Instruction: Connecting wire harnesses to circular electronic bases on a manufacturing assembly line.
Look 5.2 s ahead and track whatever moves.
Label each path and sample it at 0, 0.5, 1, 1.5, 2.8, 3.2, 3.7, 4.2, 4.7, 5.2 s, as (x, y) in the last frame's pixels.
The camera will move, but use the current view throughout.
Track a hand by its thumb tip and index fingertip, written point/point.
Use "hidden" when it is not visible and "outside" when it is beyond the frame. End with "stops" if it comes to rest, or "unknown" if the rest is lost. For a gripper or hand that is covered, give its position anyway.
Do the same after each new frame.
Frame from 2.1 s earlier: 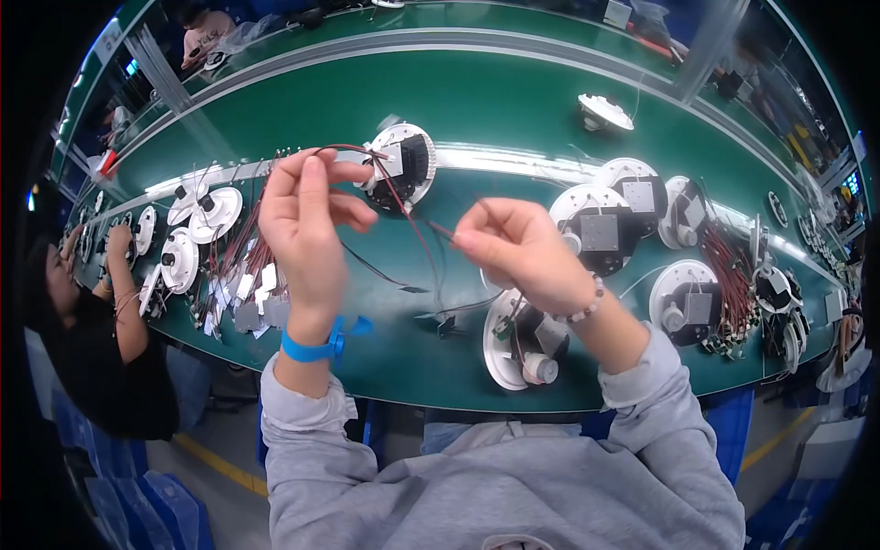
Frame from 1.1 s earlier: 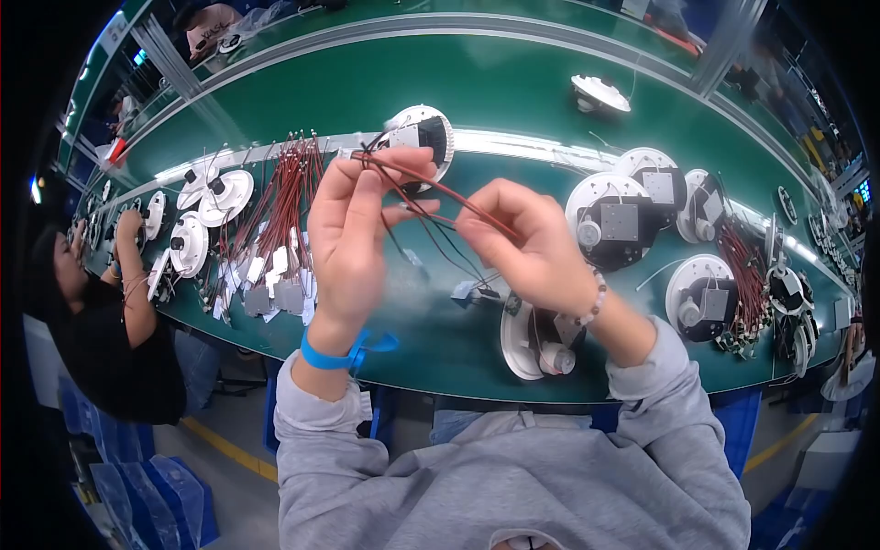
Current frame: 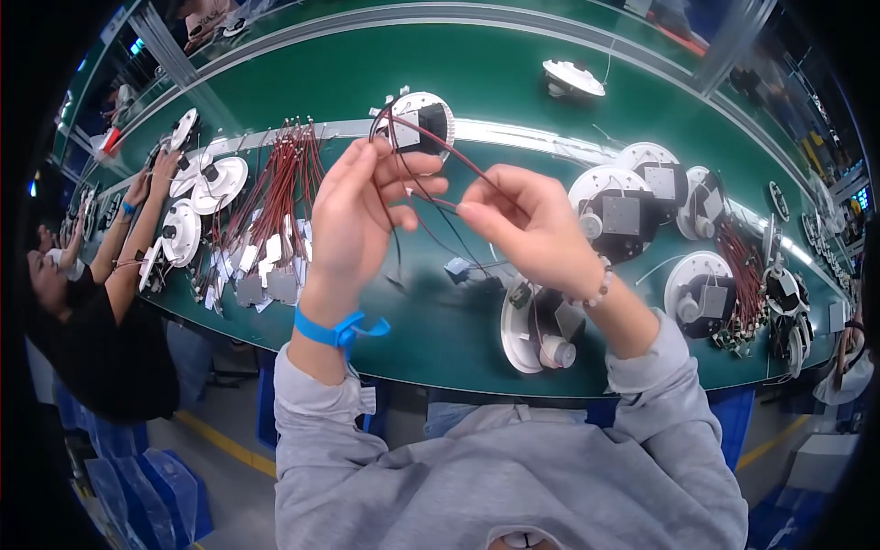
red wire harness with small green board: (495, 190) (516, 171) (497, 168) (561, 135) (496, 193) (481, 188) (674, 193) (634, 230) (591, 276) (623, 236)
bunch of red and black wires with white plates: (413, 199) (385, 211) (435, 206) (359, 188) (364, 229) (294, 189) (275, 166) (382, 174) (392, 228) (392, 228)
left hand: (359, 146)/(388, 147) (330, 131)/(346, 125) (404, 149)/(430, 151) (324, 146)/(349, 146) (290, 130)/(259, 148) (131, 165)/(155, 139) (221, 130)/(247, 129) (421, 217)/(436, 183) (513, 287)/(532, 267) (509, 257)/(511, 212)
right hand: (464, 214)/(468, 215) (489, 206)/(492, 203) (491, 179)/(481, 194) (553, 146)/(542, 157) (486, 207)/(492, 207) (487, 194)/(489, 203) (734, 115)/(691, 147) (659, 252)/(642, 233) (623, 291)/(603, 275) (630, 281)/(637, 271)

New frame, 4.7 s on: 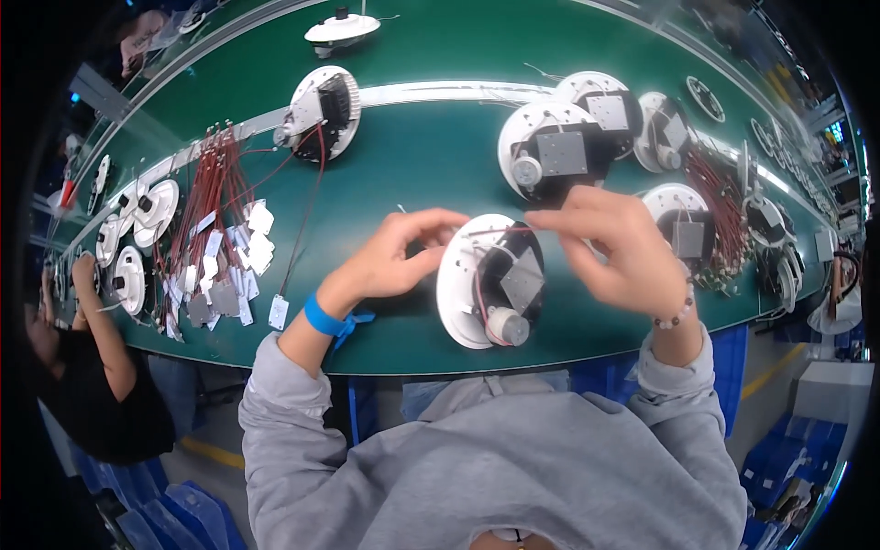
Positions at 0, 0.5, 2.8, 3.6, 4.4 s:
red wire harness with small green board: (529, 225) (549, 171) hidden (493, 252) (490, 238)
left hand: (448, 252)/(467, 225) (410, 222)/(415, 168) (428, 181)/(459, 138) (465, 235)/(460, 248) (458, 224)/(460, 240)
right hand: (573, 238)/(543, 223) (570, 226)/(577, 213) unknown

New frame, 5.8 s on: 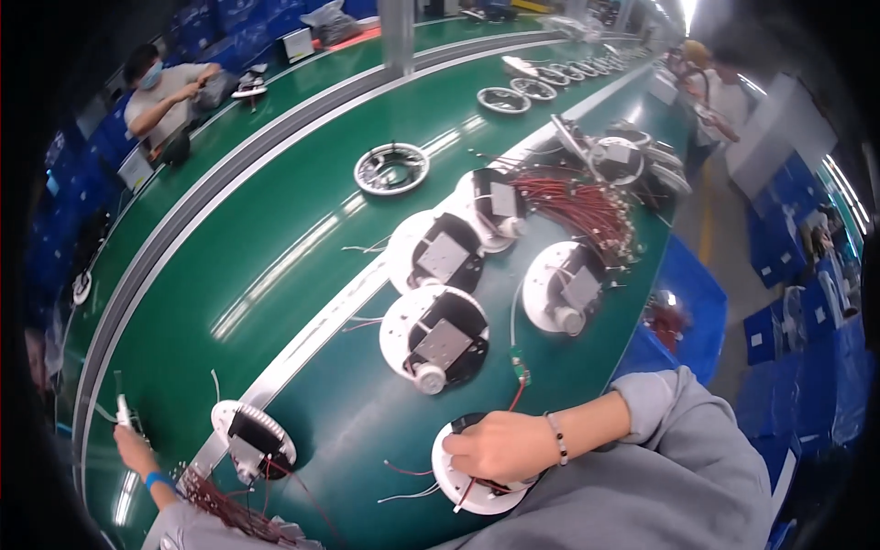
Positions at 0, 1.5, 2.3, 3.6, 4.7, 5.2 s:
round white base with black motor assembly: (484, 465) (494, 484) (498, 486) (497, 477) (488, 482) (486, 485)
round white base with small black module: (124, 412) (306, 394) stops
red wire harness with small green board: (514, 401) (465, 398) (458, 411) (471, 419) (461, 429) (467, 433)
left hand: (130, 432)/(119, 422) (459, 504)/(447, 474) (459, 491)/(456, 478) (461, 492)/(466, 486) (463, 494)/(460, 471) (463, 493)/(463, 472)
right hand: (484, 471)/(476, 461) (474, 465)/(471, 468) (481, 468)/(479, 467) (498, 461)/(494, 458) (487, 469)/(485, 465) (489, 480)/(488, 475)

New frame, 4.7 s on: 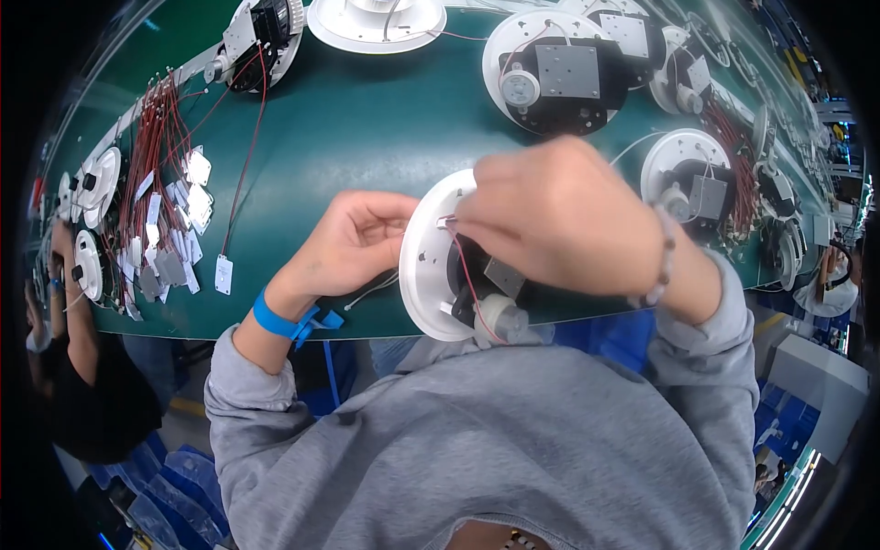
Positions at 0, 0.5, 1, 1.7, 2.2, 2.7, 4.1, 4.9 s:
round white base with black motor assembly: (461, 258) (456, 259) (461, 247) (454, 260) (501, 274) (481, 272) (443, 203) (483, 252)
red wire harness with small green board: (457, 223) (458, 232) hidden hidden (420, 221) (442, 197) (442, 197) (521, 251)
left hand: (421, 244)/(445, 216) (421, 244)/(447, 222) (421, 230)/(443, 206) (416, 224)/(434, 204) (237, 219)/(240, 211) (370, 253)/(373, 231) (311, 99)/(311, 96) (440, 234)/(433, 242)
right hand: (489, 229)/(494, 219) (475, 245)/(483, 237) (468, 219)/(463, 211) (453, 204)/(448, 182) (467, 214)/(462, 216) (469, 197)/(461, 201) (429, 141)/(420, 146) (579, 251)/(593, 225)

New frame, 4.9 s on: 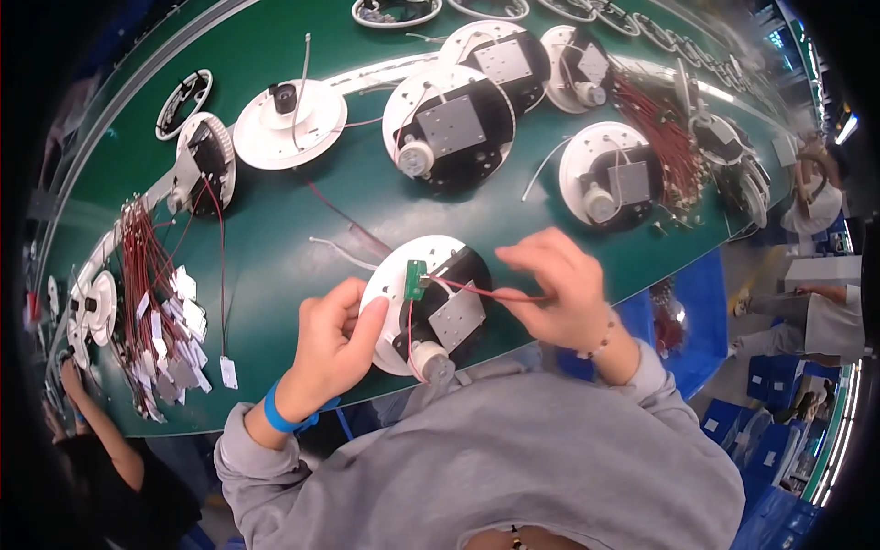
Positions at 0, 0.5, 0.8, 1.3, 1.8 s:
round white base with black motor assembly: (424, 305) (427, 310) (426, 314) (425, 325) (430, 317)
red wire harness with small green board: (474, 290) (388, 219) (364, 214) (364, 214) hidden
left hand: (382, 301)/(380, 309) (364, 293)/(367, 296) (345, 299)/(338, 282) (329, 300)/(331, 300) (362, 275)/(370, 192)
right hand: (509, 279)/(510, 253) (450, 275)/(444, 267) (467, 280)/(438, 269) (415, 266)/(399, 265) (420, 241)/(406, 225)

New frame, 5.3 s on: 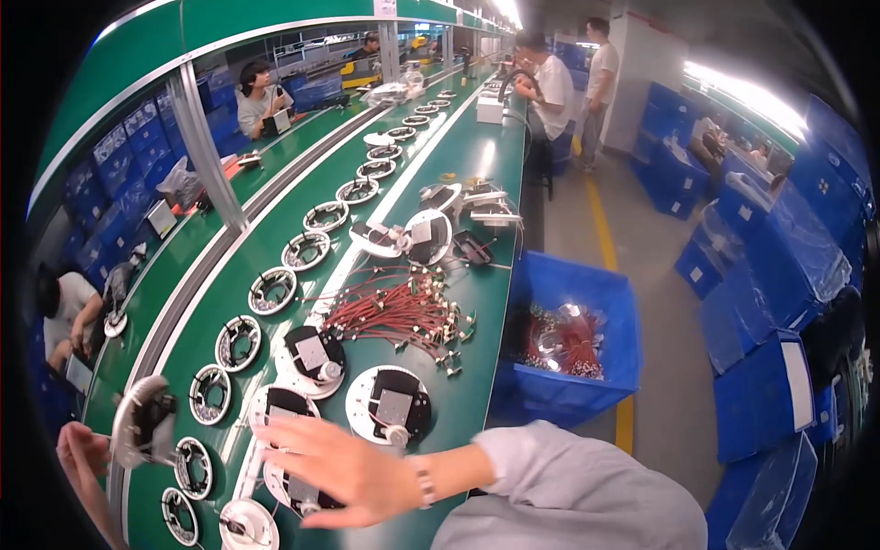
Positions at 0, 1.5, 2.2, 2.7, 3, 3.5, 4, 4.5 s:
round white base with black motor assembly: (144, 419) outside stops
left hand: (81, 426)/(97, 432) outside outside unknown
right hand: (317, 510)/(277, 444) (345, 528)/(364, 533) outside outside unknown

